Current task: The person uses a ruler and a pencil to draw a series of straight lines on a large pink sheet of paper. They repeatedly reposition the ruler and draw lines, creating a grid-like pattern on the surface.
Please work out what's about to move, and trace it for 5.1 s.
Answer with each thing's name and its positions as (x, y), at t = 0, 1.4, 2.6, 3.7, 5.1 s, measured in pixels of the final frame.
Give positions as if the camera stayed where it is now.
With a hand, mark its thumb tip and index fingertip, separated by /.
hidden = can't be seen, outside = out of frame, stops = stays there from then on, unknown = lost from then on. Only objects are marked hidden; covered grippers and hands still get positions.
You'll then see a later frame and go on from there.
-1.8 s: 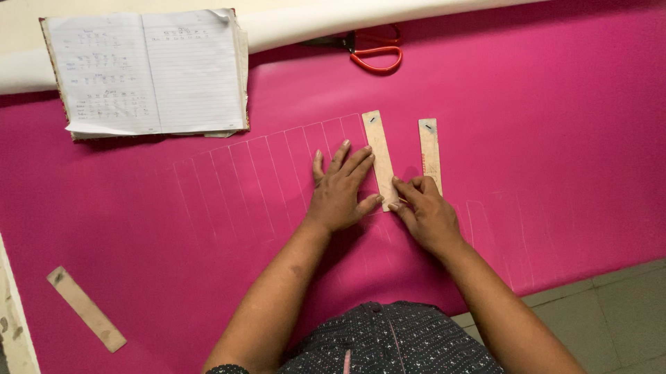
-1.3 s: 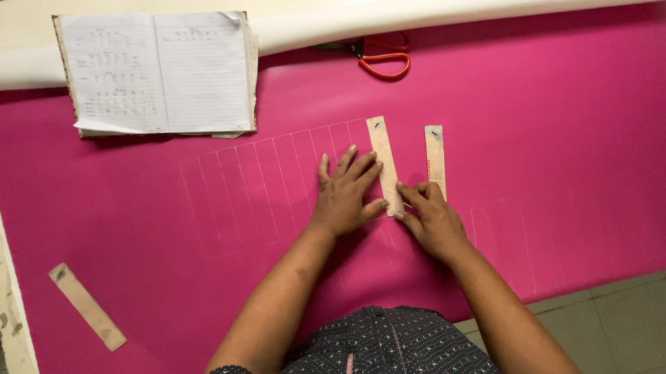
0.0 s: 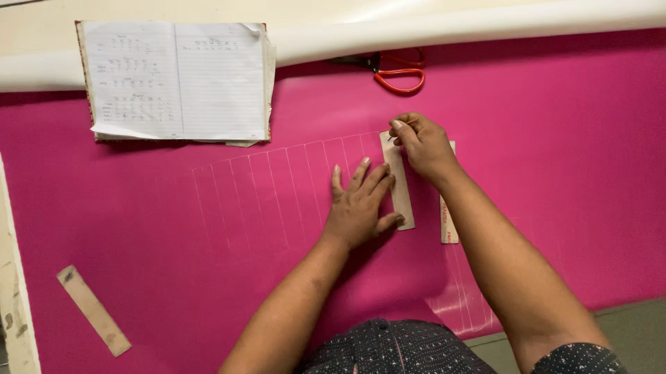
plain cardboard ruler strip: (398, 181) (398, 176) (341, 210) (325, 228) (331, 260)
thin marking pencil: (398, 129) (420, 225) (430, 178) (339, 245) (412, 129)
left hand: (401, 220)/(391, 176) (401, 214)/(389, 171) (233, 248)/(194, 237) (234, 255)/(194, 245) (232, 258)/(194, 246)
right hand: (397, 122)/(391, 123) (420, 231)/(418, 227) (426, 189)/(414, 187) (343, 256)/(334, 232) (401, 130)/(395, 128)

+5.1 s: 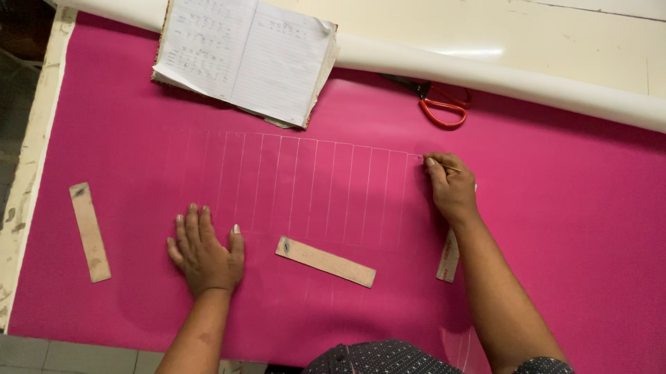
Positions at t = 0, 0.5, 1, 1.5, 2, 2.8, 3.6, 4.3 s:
thin marking pencil: (441, 164) (428, 161) (425, 159) (407, 155) (407, 153) (386, 151) (373, 148) (353, 144)
right hand: (431, 163)/(425, 159) (414, 159)/(410, 155) (413, 159)/(409, 155) (396, 154)/(392, 151) (395, 152)/(391, 152) (376, 152)/(373, 149) (360, 151)/(357, 148) (342, 147)/(339, 143)

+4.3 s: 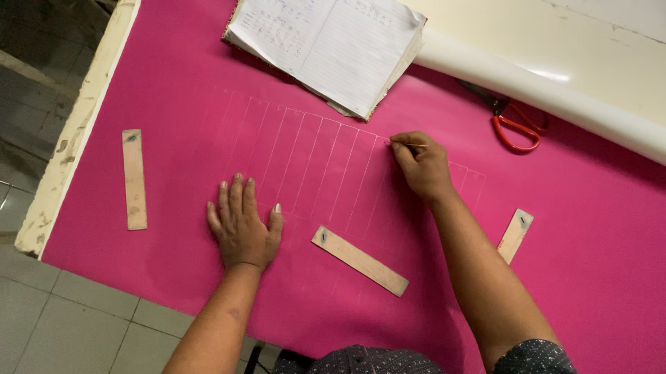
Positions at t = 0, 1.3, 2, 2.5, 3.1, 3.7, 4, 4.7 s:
thin marking pencil: (409, 144) (395, 135) (374, 130) (360, 125) (359, 122) (340, 120) (346, 138) (351, 178)
right hand: (397, 145)/(395, 140) (383, 138)/(378, 134) (363, 132)/(359, 128) (347, 128)/(344, 123) (346, 126)/(342, 125) (328, 122)/(325, 118) (345, 129)/(337, 131) (346, 181)/(356, 157)

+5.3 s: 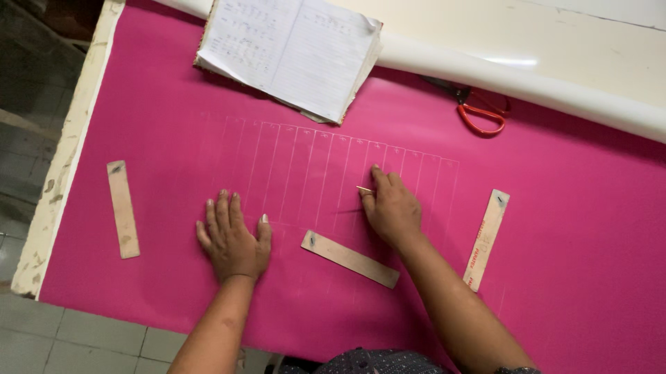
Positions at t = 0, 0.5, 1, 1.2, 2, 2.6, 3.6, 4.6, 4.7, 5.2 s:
cardboard ruler strip with red print: (486, 241) (486, 241) (486, 241) (488, 243) (501, 234) (460, 212) stops
thin marking pencil: (366, 189) (402, 205) (474, 242) (489, 263) hidden hidden (463, 231) (466, 236) (465, 239) (462, 240)
left hand: (262, 220)/(231, 194) (258, 219)/(228, 193) (261, 215)/(233, 189) (262, 213)/(233, 187) (298, 242)/(260, 214) (395, 235)/(388, 198) (436, 240)/(446, 192) stops
right hand: (363, 191)/(377, 167) (400, 206)/(411, 186) (452, 248)/(492, 229) (459, 264)/(512, 255) (492, 253)/(495, 248) (456, 232)/(466, 228) (453, 239)/(458, 210) (446, 267)/(463, 214) (445, 269)/(462, 216) (445, 269)/(458, 217)

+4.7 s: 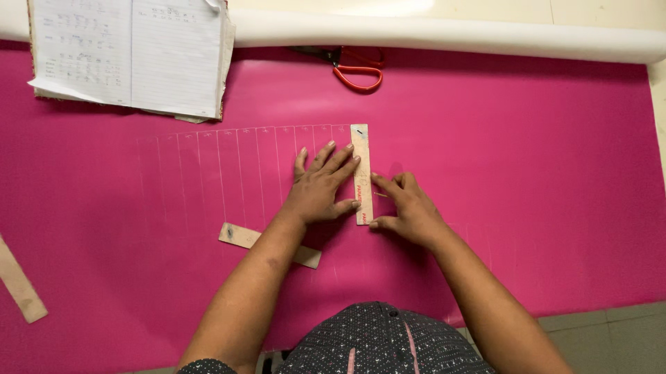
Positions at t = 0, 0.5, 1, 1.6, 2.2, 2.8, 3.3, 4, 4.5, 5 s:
cardboard ruler strip with red print: (362, 175) (362, 174) (362, 175) (365, 176) (365, 176) (365, 175) (365, 174) (365, 174) (364, 174) (381, 174)
thin marking pencil: (382, 195) (381, 197) (402, 171) (380, 118) (374, 119) (379, 163) (384, 223) (371, 225) (385, 222) hidden
left hand: (357, 208)/(357, 157) (357, 209)/(357, 157) (358, 208)/(360, 159) (361, 208)/(364, 164) (361, 208)/(363, 163) (360, 208)/(363, 163) (359, 207)/(363, 163) (360, 208)/(364, 162) (359, 208)/(363, 163) (376, 207)/(374, 156)
right hand: (372, 229)/(375, 175) (372, 229)/(372, 176) (395, 176)/(392, 162) (380, 114)/(374, 115) (372, 116)/(373, 117) (381, 165)/(383, 160) (390, 230)/(390, 225) (375, 232)/(373, 225) (383, 226)/(382, 224) (393, 225)/(398, 197)

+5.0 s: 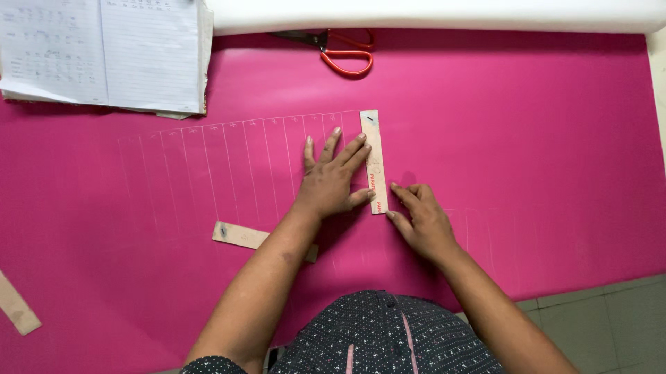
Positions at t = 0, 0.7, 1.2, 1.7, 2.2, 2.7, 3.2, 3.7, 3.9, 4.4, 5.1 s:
cardboard ruler strip with red print: (375, 162) (374, 161) (374, 161) (375, 162) (375, 163) (375, 163) (375, 162) (375, 161) (375, 161) (374, 161) (391, 160)
thin marking pencil: hidden hidden hidden hidden (389, 109) (385, 104) (388, 119) (397, 211) (398, 213) (407, 212) hidden
left hand: (371, 196)/(367, 144) (372, 195)/(367, 145) (370, 195)/(367, 145) (374, 201)/(373, 154) (372, 202)/(373, 154) (375, 202)/(374, 155) (374, 203)/(373, 156) (375, 201)/(374, 153) (374, 201)/(373, 153) (374, 200)/(371, 151) (390, 199)/(383, 147)
right hand: (389, 214)/(393, 185) (387, 216)/(386, 187) (386, 216)/(385, 188) (397, 199)/(394, 183) (393, 104)/(386, 106) (385, 100)/(387, 101) (390, 118)/(394, 118) (403, 216)/(404, 213) (403, 218)/(404, 214) (407, 209)/(402, 212) (399, 215)/(404, 191)

